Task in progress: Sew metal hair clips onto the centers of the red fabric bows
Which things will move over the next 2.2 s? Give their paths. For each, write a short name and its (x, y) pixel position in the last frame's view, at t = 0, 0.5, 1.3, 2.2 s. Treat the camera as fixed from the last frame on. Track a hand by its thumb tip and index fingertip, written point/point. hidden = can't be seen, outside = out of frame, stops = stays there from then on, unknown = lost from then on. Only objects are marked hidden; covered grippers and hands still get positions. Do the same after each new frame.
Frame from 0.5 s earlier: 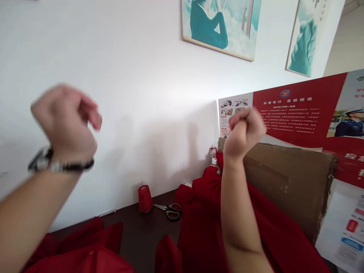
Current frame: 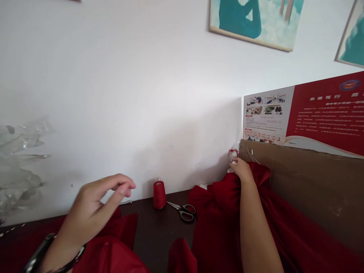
white-labeled plastic tea bottle: (232, 169) (234, 158) (167, 204) (177, 251)
white bottle cap: (235, 162) (243, 145) (182, 183) (192, 211)
left hand: (127, 185)/(129, 191) (168, 209)/(175, 201) (171, 208)/(167, 189) (187, 268)/(182, 228)
right hand: (231, 162)/(231, 161) (236, 146)/(237, 143) (169, 176)/(182, 185) (172, 213)/(192, 215)

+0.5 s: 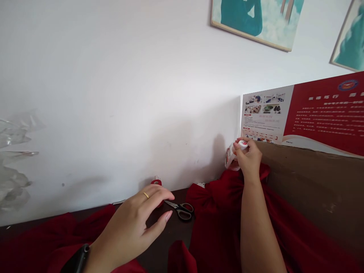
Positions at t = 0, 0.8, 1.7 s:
white-labeled plastic tea bottle: (233, 157) (166, 204) (177, 253)
white bottle cap: (243, 144) (181, 182) (194, 211)
left hand: (167, 209)/(174, 201) (170, 208)/(166, 189) (189, 272)/(182, 229)
right hand: (235, 145)/(237, 142) (169, 175)/(182, 184) (175, 214)/(195, 216)

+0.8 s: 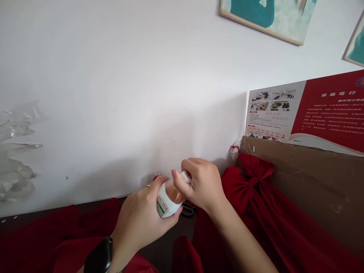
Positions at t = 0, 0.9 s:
white-labeled plastic tea bottle: (170, 199) (183, 248)
white bottle cap: (186, 177) (201, 207)
left hand: (175, 203)/(170, 184) (197, 268)/(188, 224)
right hand: (174, 170)/(187, 180) (185, 210)/(203, 212)

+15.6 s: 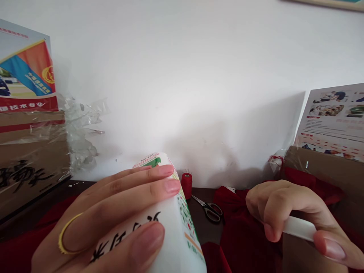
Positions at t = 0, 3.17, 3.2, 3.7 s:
white bottle cap: (298, 228) (296, 229) (296, 230) (288, 191)
right hand: (321, 246)/(273, 243) (325, 253)/(273, 245) (325, 253)/(273, 245) (303, 218)/(276, 172)

